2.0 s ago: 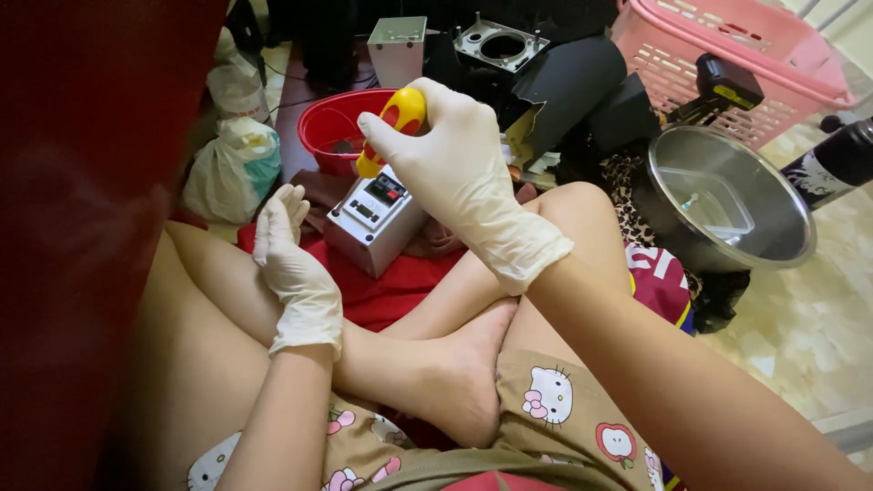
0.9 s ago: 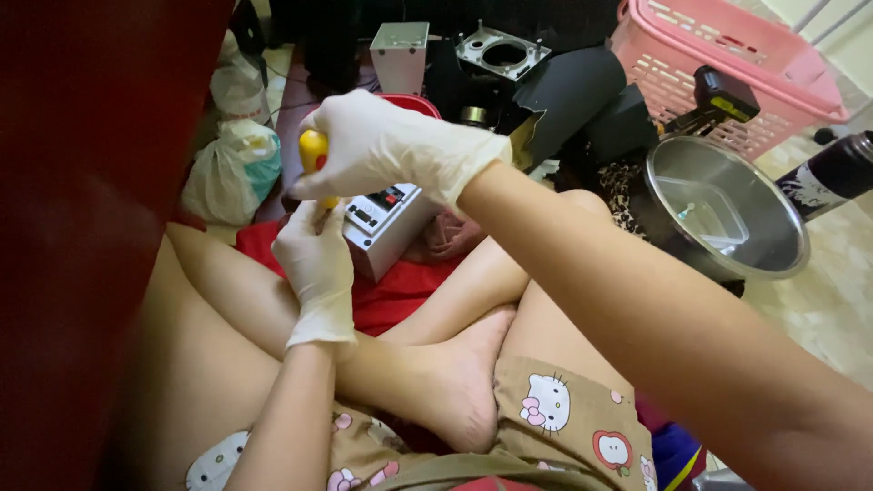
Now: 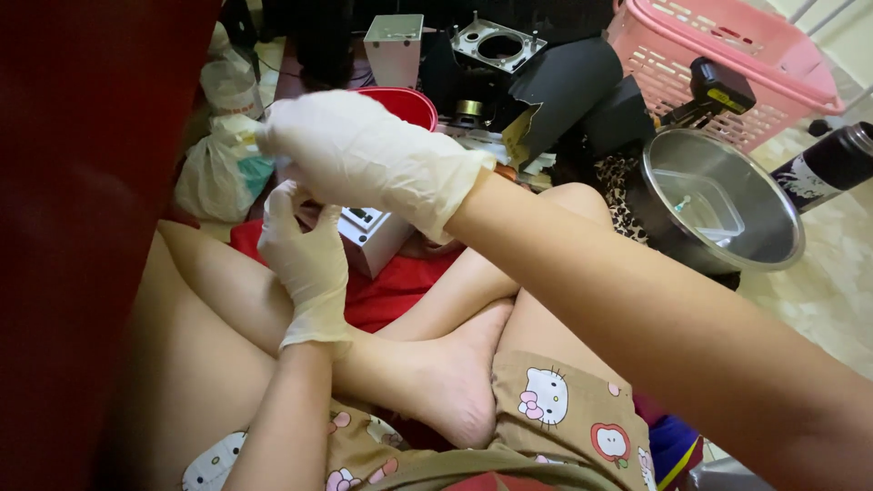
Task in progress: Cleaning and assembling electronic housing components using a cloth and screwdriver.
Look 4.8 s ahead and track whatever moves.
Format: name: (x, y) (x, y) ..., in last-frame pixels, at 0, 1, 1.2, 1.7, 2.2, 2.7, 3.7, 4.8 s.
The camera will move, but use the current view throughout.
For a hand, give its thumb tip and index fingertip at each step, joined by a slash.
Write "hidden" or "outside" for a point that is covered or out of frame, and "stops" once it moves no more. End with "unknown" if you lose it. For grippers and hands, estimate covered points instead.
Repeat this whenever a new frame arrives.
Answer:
yellow and red screwdriver: (303, 191) (317, 174) (312, 169) (310, 150) (326, 175) (322, 184) (533, 200) hidden
silver speaker with black grille: (374, 235) (381, 229) (377, 241) (382, 239) (391, 230) (382, 237) (402, 192) (387, 214)
left hand: (341, 198)/(312, 182) (341, 194)/(314, 168) (334, 187)/(304, 172) (316, 192)/(319, 189) (339, 179)/(320, 151) (330, 185)/(316, 161) (424, 224)/(331, 168) (382, 222)/(361, 230)
right hand: (297, 175)/(294, 161) (304, 178)/(286, 154) (277, 157)/(321, 133) (294, 152)/(302, 114) (303, 147)/(297, 133) (295, 150)/(303, 139) (531, 205)/(543, 188) (405, 225)/(409, 224)

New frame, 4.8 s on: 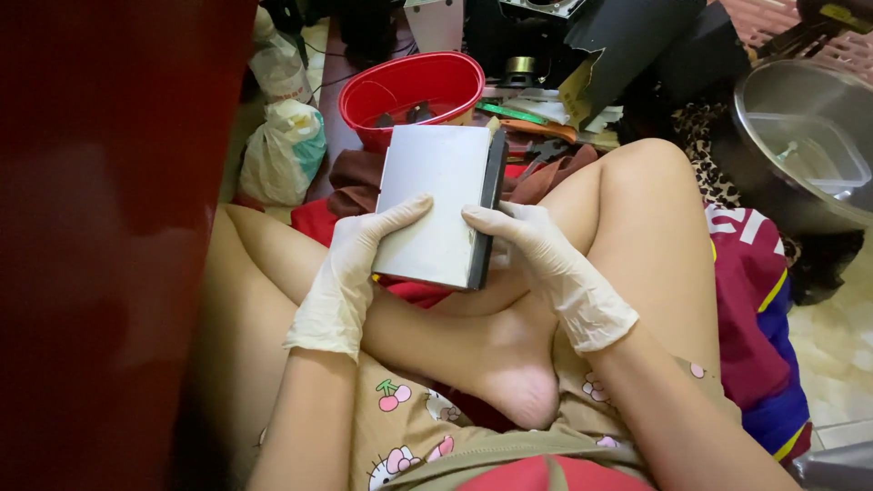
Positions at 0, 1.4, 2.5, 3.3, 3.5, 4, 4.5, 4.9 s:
silver speaker with black grille: (438, 206) (440, 206) (463, 185) (455, 174) (451, 169) (454, 167) (449, 157) (445, 152)
left hand: (435, 206)/(414, 214) (432, 204)/(409, 210) (497, 185)/(439, 195) (476, 186)/(411, 203) (464, 186)/(416, 199) (470, 183)/(418, 193) (479, 179)/(400, 182) (473, 174)/(394, 178)
right hand: (461, 208)/(466, 203) (469, 204)/(471, 203) (495, 182)/(478, 230) (482, 185)/(463, 227) (476, 186)/(460, 224) (480, 181)/(460, 217) (484, 176)/(460, 215) (482, 170)/(457, 212)

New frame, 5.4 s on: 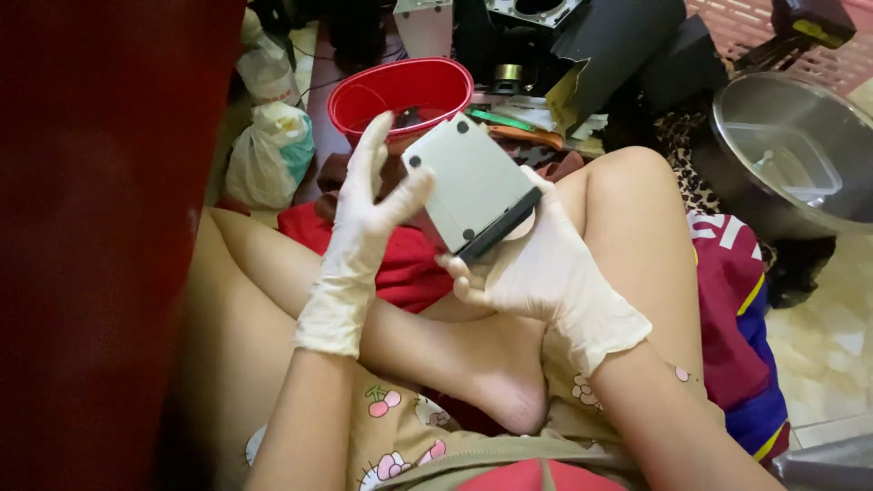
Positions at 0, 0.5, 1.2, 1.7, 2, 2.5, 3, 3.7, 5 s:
yellow and red screwdriver: (358, 268) (358, 268) (358, 268) (358, 268) (358, 268) (393, 241) (466, 182) (672, 117) (353, 146)
silver speaker with black grille: (471, 187) (447, 195) (460, 154) (418, 164) (332, 118) (340, 123) (337, 127) (459, 198) (481, 174)
left hand: (423, 183)/(395, 126) (402, 123)/(419, 126) (404, 145)/(384, 177) (397, 179)/(381, 187) (278, 160)/(308, 153) (278, 163)/(312, 161) (292, 152)/(310, 171) (455, 235)/(408, 174) (457, 239)/(418, 191)
right hand: (526, 171)/(458, 197) (498, 182)/(434, 200) (448, 200)/(468, 211) (411, 231)/(431, 212) (456, 187)/(432, 196) (354, 266)/(349, 265) (462, 193)/(473, 168) (659, 114)/(689, 103) (382, 192)/(382, 142)

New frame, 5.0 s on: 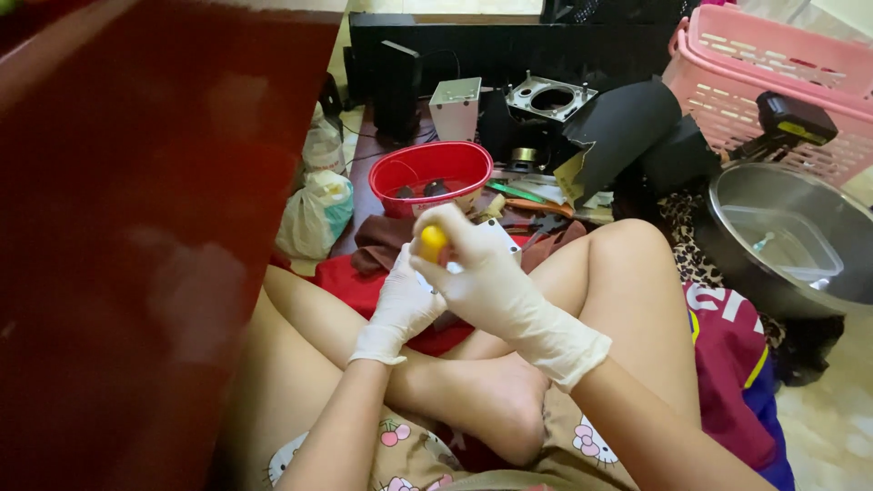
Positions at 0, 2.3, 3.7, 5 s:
yellow and red screwdriver: (434, 245) (434, 276) (422, 284) (426, 277)
silver speaker with black grille: (491, 245) (451, 305) (436, 294) (440, 300)
left hand: (470, 301)/(437, 258) (445, 294)/(442, 271) (460, 299)/(441, 262) (461, 288)/(450, 262)
right hand: (413, 259)/(416, 222) (448, 285)/(423, 275) (433, 279)/(413, 278) (433, 266)/(421, 257)

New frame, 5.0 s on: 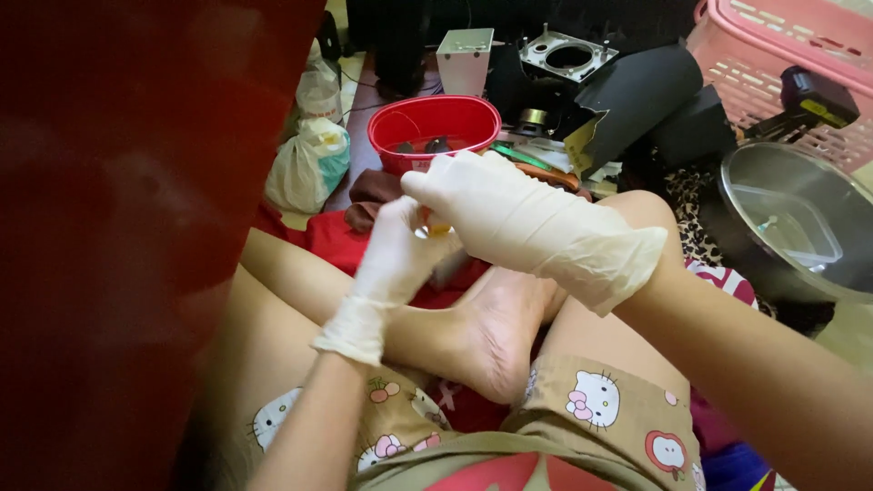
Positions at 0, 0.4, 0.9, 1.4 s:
yellow and red screwdriver: (434, 225) (440, 200) (439, 215) (447, 222)
left hand: (467, 242)/(458, 214) (465, 218)/(453, 201) (443, 209)/(457, 209) (463, 233)/(456, 199)
right hand: (440, 216)/(429, 205) (428, 205)/(429, 171) (427, 205)/(438, 195) (451, 236)/(422, 232)

